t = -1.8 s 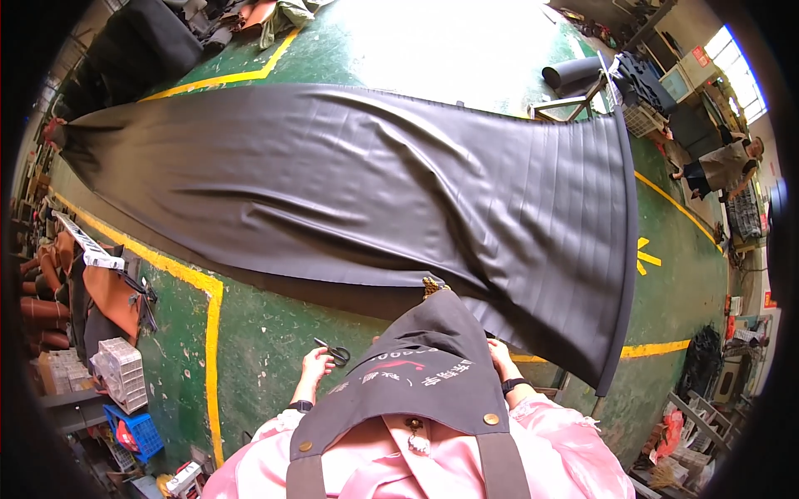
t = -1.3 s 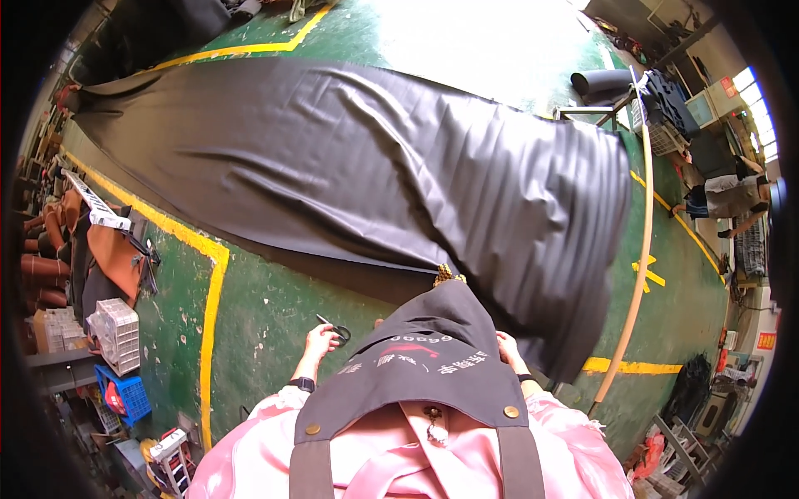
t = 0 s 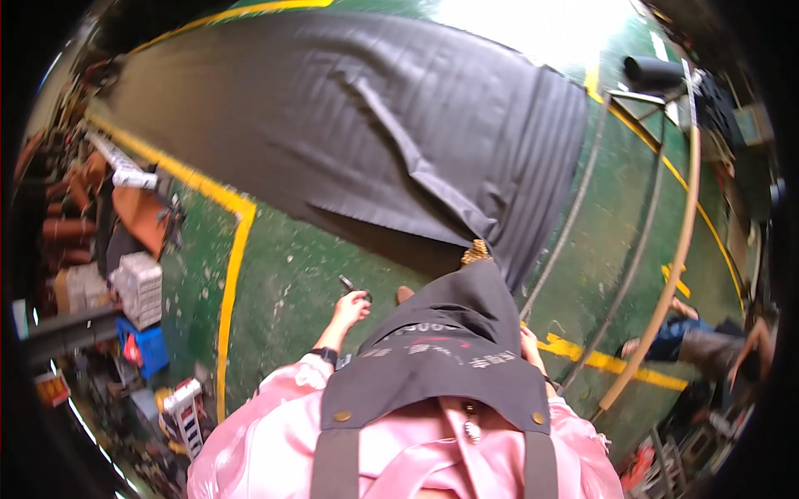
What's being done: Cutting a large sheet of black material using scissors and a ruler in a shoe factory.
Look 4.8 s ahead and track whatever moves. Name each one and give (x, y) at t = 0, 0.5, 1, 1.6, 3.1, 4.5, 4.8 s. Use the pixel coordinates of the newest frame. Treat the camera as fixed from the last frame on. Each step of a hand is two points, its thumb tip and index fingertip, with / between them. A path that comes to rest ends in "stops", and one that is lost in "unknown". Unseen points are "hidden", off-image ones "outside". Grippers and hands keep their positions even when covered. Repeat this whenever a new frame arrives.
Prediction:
large black sheet: (331, 125) (331, 125) (331, 125) (331, 125) (312, 126) (305, 144) (302, 146)
left hand: (365, 304)/(364, 294) (381, 298)/(381, 290) (391, 276)/(392, 270) (395, 250)/(391, 257) (349, 228)/(349, 234) (346, 218)/(345, 222) (350, 233)/(350, 237)
right hand: (515, 326)/(511, 324) (529, 307)/(527, 304) (500, 258)/(499, 256) (467, 265)/(461, 243) (454, 233)/(453, 233) stops

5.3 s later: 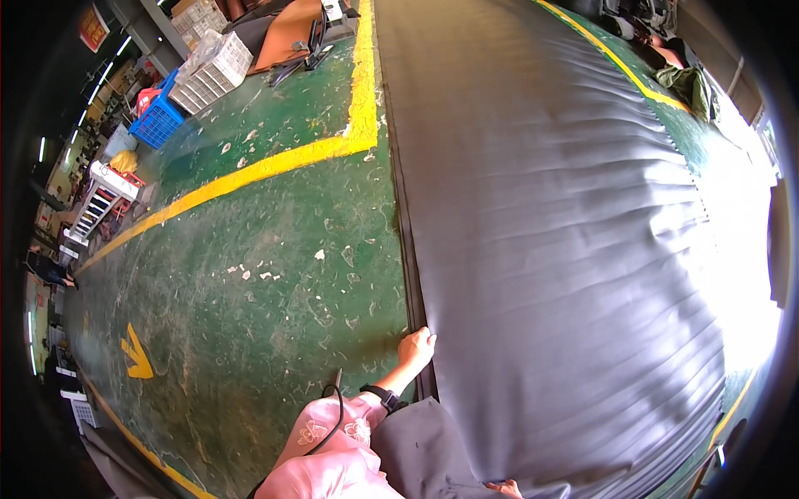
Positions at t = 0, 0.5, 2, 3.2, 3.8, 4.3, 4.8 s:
large black sheet: (518, 175) (521, 182) (547, 301) (543, 359) (514, 372) (527, 408) (526, 418)
left hand: (435, 335)/(426, 339) (429, 339)/(420, 343) (399, 329)/(392, 332) (403, 301)/(396, 307) (397, 288)/(389, 293) (409, 309)/(401, 304) (426, 470)/(438, 475)
right hand: (506, 476)/(505, 472) (498, 487)/(498, 484) (465, 488)/(465, 484) outside/(464, 492) outside stops

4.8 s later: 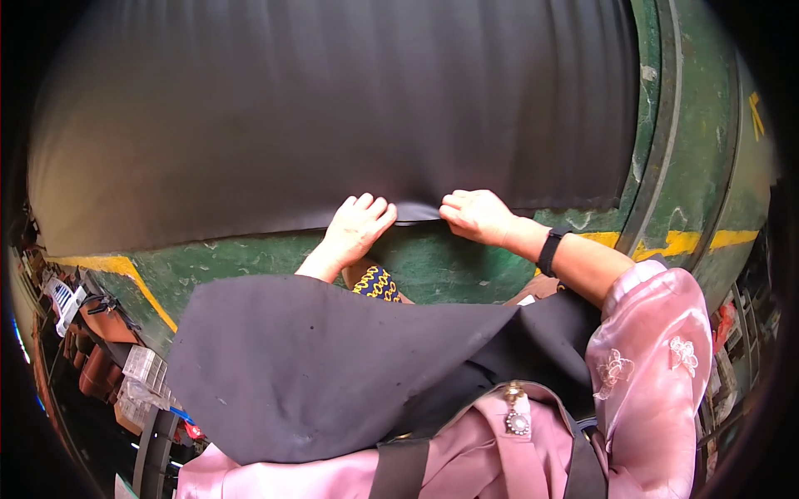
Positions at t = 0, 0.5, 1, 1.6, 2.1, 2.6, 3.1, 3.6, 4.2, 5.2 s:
large black sheet: (275, 100) (308, 27) outside (191, 20) (174, 35) (204, 42) (174, 37) (164, 26) (172, 46) (165, 57)
left hand: (376, 224)/(389, 208) (379, 219)/(401, 201) (382, 216)/(398, 199) (389, 211)/(393, 198) (392, 215)/(403, 196) (419, 210)/(425, 189) (409, 209)/(414, 189) (414, 181)/(418, 159) (420, 210)/(420, 189) (422, 13)/outside
right hand: (455, 220)/(455, 217) (586, 133)/(599, 114) (643, 147)/(646, 145) (386, 124)/(377, 110) (383, 136)/(388, 127) (517, 133)/(510, 128) (481, 126)/(500, 121) (589, 154)/(595, 159) (590, 179)/(603, 156) (480, 131)/(480, 91)

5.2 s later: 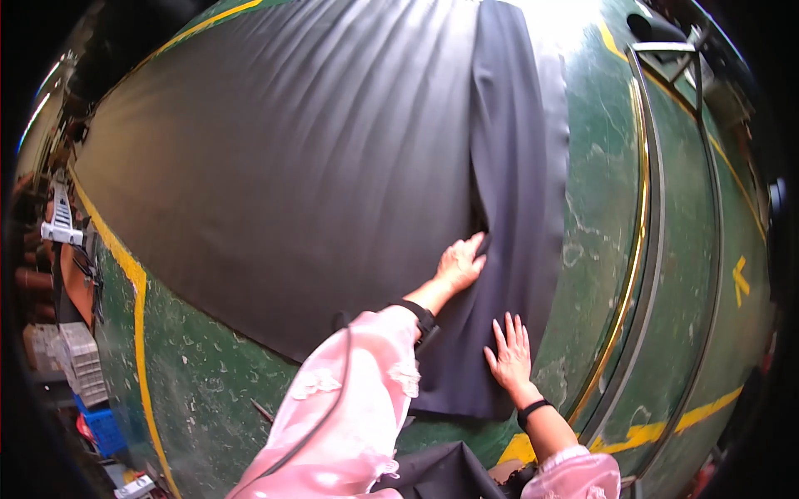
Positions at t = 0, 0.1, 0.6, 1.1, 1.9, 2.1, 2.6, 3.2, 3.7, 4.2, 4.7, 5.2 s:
large black sheet: (300, 175) (295, 167) (321, 150) (330, 118) (409, 62) (402, 61) (406, 63) (398, 36) (444, 29) (444, 24) (420, 36) (435, 41)
left hand: (478, 253)/(475, 229) (486, 262)/(483, 240) (486, 270)/(487, 249) (478, 262)/(457, 256) (504, 243)/(504, 223) (504, 249)/(497, 229) (564, 234)/(552, 233) (528, 44)/(501, 53) (564, 68)/(564, 60) (568, 77)/(550, 76) (584, 100)/(583, 94) (580, 98)/(582, 93)
right hand: (487, 348)/(496, 319) (501, 355)/(506, 329) (603, 236)/(604, 227) (522, 90)/(541, 89) (537, 74)/(547, 78) (524, 62)/(536, 68) (561, 88)/(561, 83) (588, 112)/(591, 100) stops

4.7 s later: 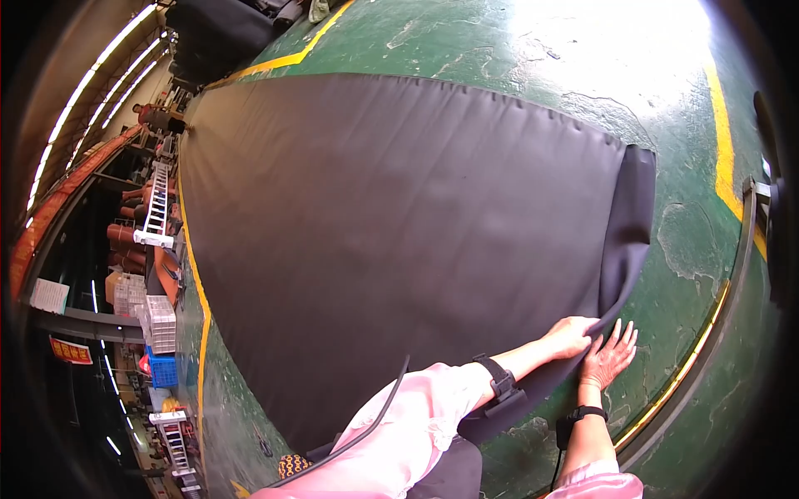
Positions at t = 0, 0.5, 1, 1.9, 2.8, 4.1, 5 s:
large black sheet: (368, 225) (384, 234) (396, 246) (349, 297) (329, 389) (293, 380) (286, 406)
left hand: (589, 342)/(606, 319) (596, 326)/(612, 312) (538, 369)/(535, 380) (431, 380)/(435, 367) (363, 444)/(365, 430) (342, 472)/(340, 468) (333, 458)/(331, 456)
right hand: (606, 338)/(625, 323) (599, 333)/(618, 320) (600, 332)/(620, 317) (526, 311)/(539, 285) (467, 402)/(461, 383) outside outside

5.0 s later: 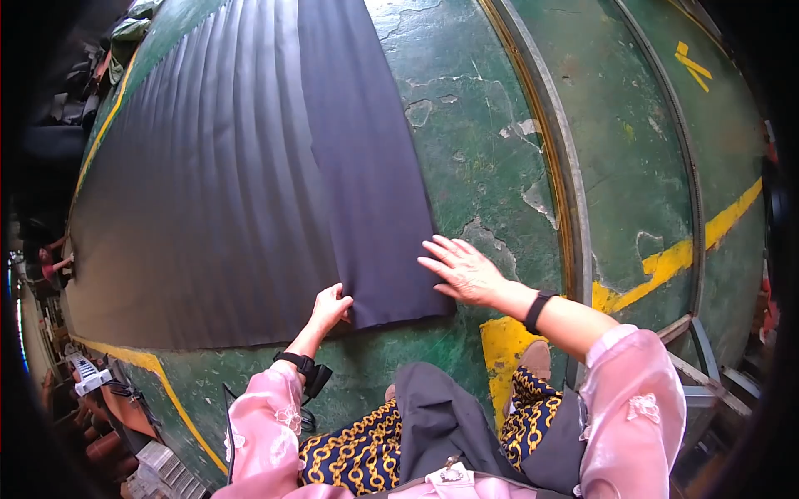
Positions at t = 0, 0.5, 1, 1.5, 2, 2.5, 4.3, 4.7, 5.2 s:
large black sheet: (218, 200) (204, 193) (192, 218) (192, 218) (192, 218) (192, 218) (198, 230) (201, 228) (225, 259)
black-handled scissors: (230, 394) (230, 394) (230, 394) (230, 394) (230, 394) (270, 429) (312, 409) (343, 400) (370, 401)
left hand: (352, 300)/(347, 300) (348, 308)/(339, 304) (351, 389)/(352, 384) (305, 379)/(287, 366) (340, 348)/(332, 324) (311, 409)/(292, 410) (346, 395)/(341, 393) (374, 392)/(370, 382) (400, 403)/(403, 383)
right hand: (442, 287)/(427, 258) (431, 296)/(414, 273) (439, 290)/(421, 266) (444, 261)/(417, 228) (392, 210)/(388, 191) (414, 256)/(393, 231) (415, 306)/(414, 298) (416, 304)/(418, 298) (427, 269)/(434, 271)

